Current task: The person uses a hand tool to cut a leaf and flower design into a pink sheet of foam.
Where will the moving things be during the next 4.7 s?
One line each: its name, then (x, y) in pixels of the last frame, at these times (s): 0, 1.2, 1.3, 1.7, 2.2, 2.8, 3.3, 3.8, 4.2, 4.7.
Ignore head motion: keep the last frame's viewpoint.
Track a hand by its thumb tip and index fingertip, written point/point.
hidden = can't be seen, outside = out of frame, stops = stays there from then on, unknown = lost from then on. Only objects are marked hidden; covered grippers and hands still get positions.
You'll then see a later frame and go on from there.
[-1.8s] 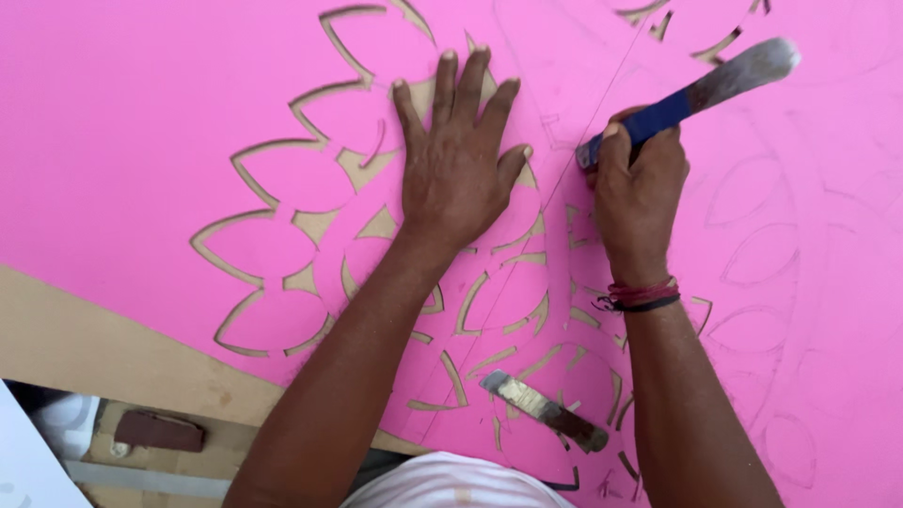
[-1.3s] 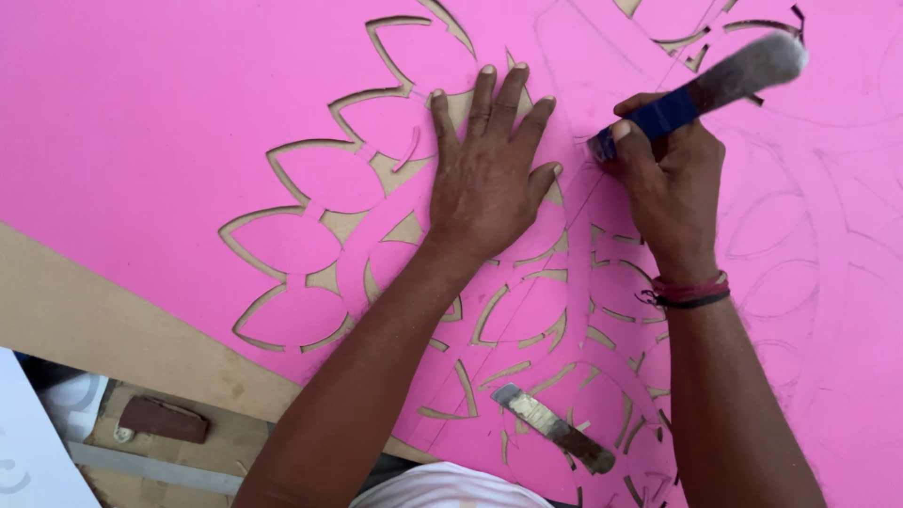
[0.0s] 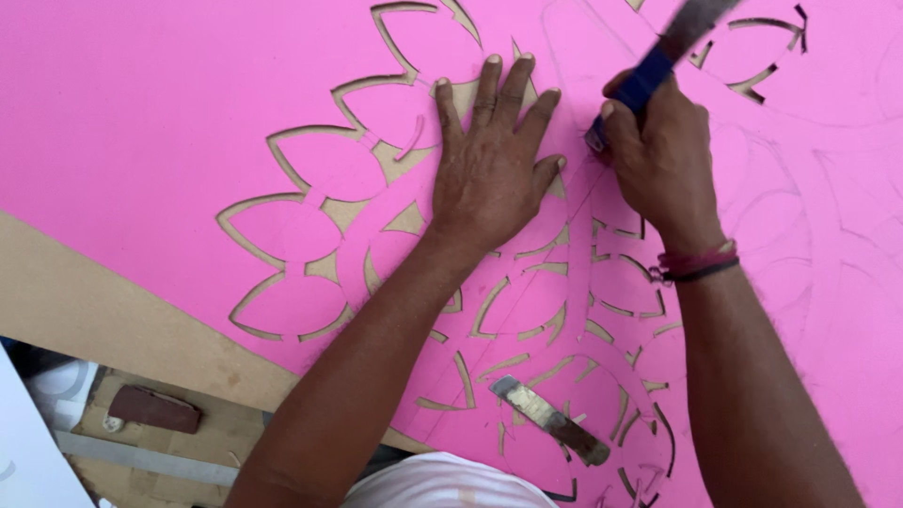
cutting knife with blue taped grip: (663, 59) (727, 90) (712, 95) (683, 116) (650, 100) (644, 102) (669, 106) (742, 128) (734, 121) (722, 125)
right hand: (613, 101)/(617, 92) (649, 122)/(639, 98) (642, 129)/(632, 110) (624, 150)/(615, 138) (613, 151)/(610, 141) (629, 147)/(633, 146) (642, 154)/(664, 162) (675, 132)/(675, 127) (663, 136)/(664, 130) (651, 138)/(651, 139)

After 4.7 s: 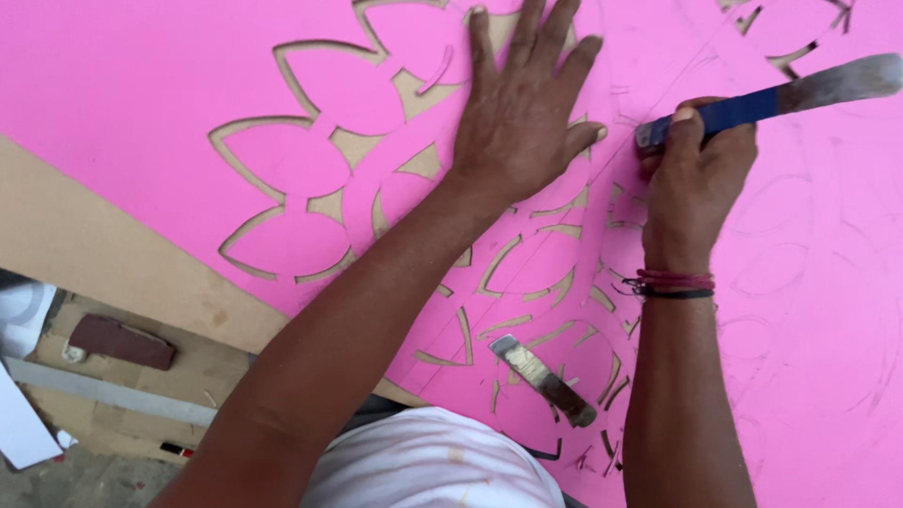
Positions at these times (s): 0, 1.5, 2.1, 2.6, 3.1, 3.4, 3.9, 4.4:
cutting knife with blue taped grip: (769, 103) (714, 151) (760, 174) (753, 174) (749, 172) (747, 175) (742, 175) (736, 178)
left hand: (601, 134)/(591, 39) (599, 134)/(584, 39) (612, 122)/(630, 125) (639, 128)/(639, 125) (606, 109)/(633, 107) (600, 108)/(622, 105) (625, 99)/(638, 97) (612, 74)/(626, 71)
right hand: (689, 111)/(688, 111) (664, 133)/(659, 125) (703, 151)/(694, 143) (696, 149)/(688, 146) (693, 147)/(686, 144) (691, 149)/(685, 148) (689, 152)/(682, 149) (683, 153)/(678, 151)

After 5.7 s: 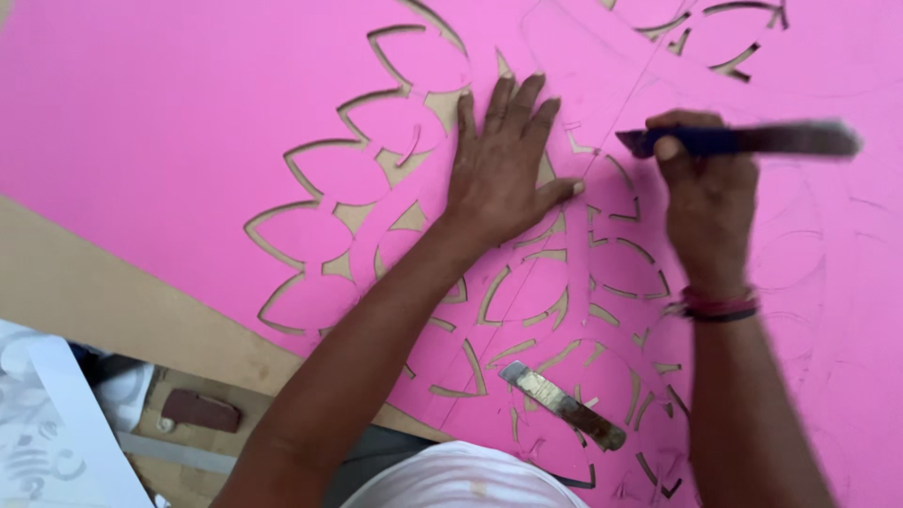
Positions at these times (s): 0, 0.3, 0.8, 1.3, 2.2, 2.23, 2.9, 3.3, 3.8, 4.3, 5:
cutting knife with blue taped grip: (736, 140) (674, 109) (647, 115) (609, 112) (643, 124) (645, 120) (712, 104) (703, 91) (708, 113) (656, 71) (605, 68)
right hand: (657, 138)/(654, 130) (619, 137)/(607, 129) (600, 145)/(589, 131) (601, 145)/(589, 136) (622, 152)/(617, 142) (623, 145)/(619, 138) (648, 122)/(642, 127) (638, 118)/(635, 125) (637, 122)/(635, 123) (602, 99)/(605, 101) (572, 104)/(585, 109)

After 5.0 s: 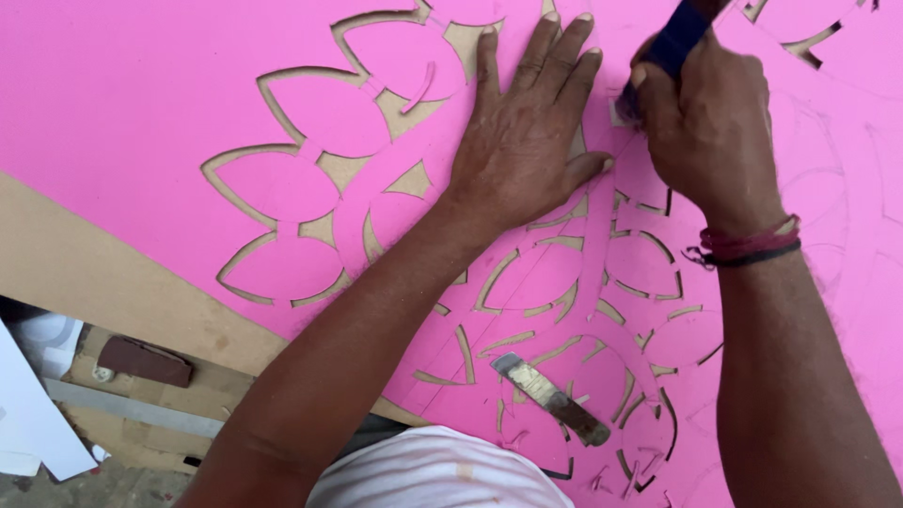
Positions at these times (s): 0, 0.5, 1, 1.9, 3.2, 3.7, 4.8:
cutting knife with blue taped grip: (691, 23) (706, 34) (811, 60) (731, 83) (729, 81) (737, 80) (756, 27)
right hand: (638, 64)/(651, 73) (649, 81)/(645, 86) (704, 80)/(689, 74) (660, 109)/(652, 97) (667, 120)/(663, 113) (682, 128)/(677, 116) (673, 62)/(677, 56)

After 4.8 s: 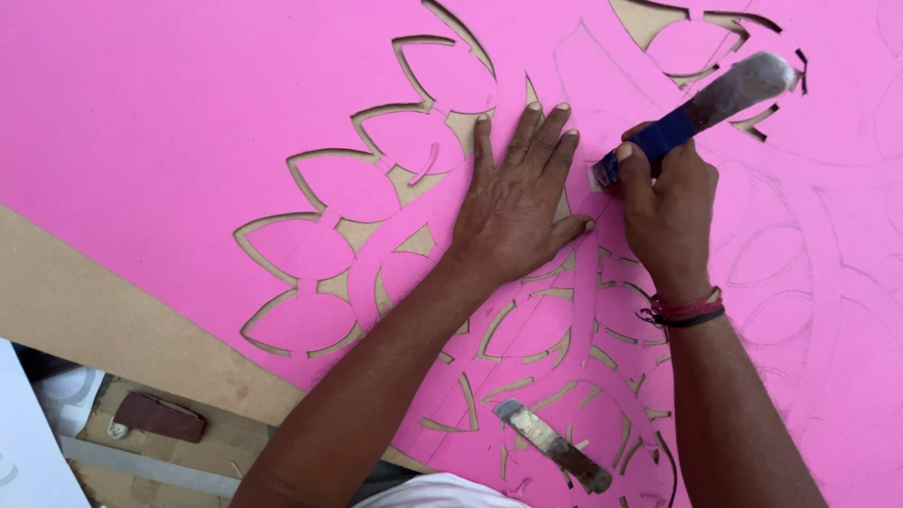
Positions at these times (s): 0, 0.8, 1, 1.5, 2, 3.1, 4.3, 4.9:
cutting knife with blue taped grip: (687, 121) (700, 129) (693, 120) (681, 113) (642, 98) (678, 124) (655, 132) (668, 139)
right hand: (626, 144)/(629, 138) (637, 148)/(631, 147) (628, 141)/(624, 141) (620, 139)/(619, 139) (604, 136)/(616, 146) (620, 152)/(614, 143) (625, 164)/(606, 153) (620, 167)/(612, 154)

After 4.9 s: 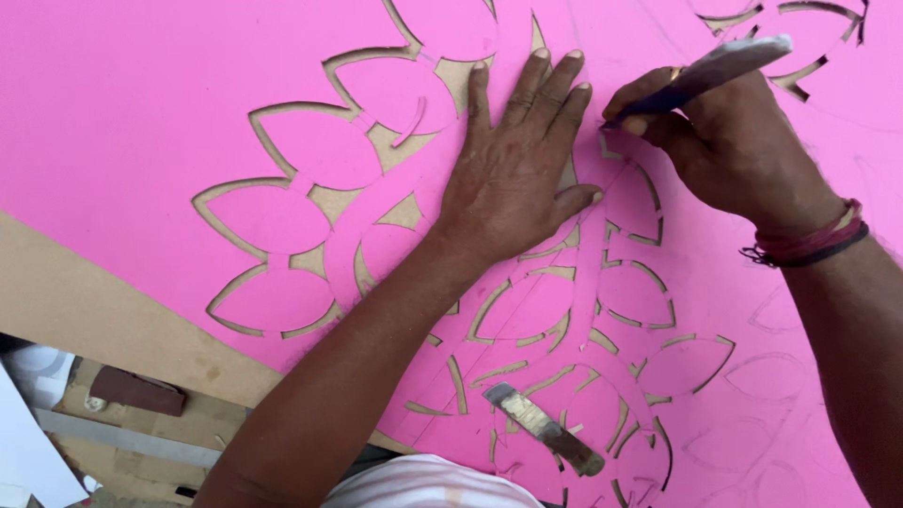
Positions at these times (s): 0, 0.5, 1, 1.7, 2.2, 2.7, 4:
cutting knife with blue taped grip: (684, 87) (667, 87) (659, 108) (730, 78) (695, 60) (715, 69) (758, 146)
left hand: (599, 200)/(577, 86) (602, 199)/(582, 85) (598, 207)/(581, 91) (592, 203)/(569, 89) (588, 207)/(561, 99) (589, 206)/(563, 95) (613, 112)/(617, 113)
right hand: (628, 124)/(619, 110) (621, 131)/(608, 119) (632, 136)/(615, 131) (653, 99)/(648, 99) (647, 95)/(647, 96) (645, 105)/(643, 105) (692, 135)/(681, 132)

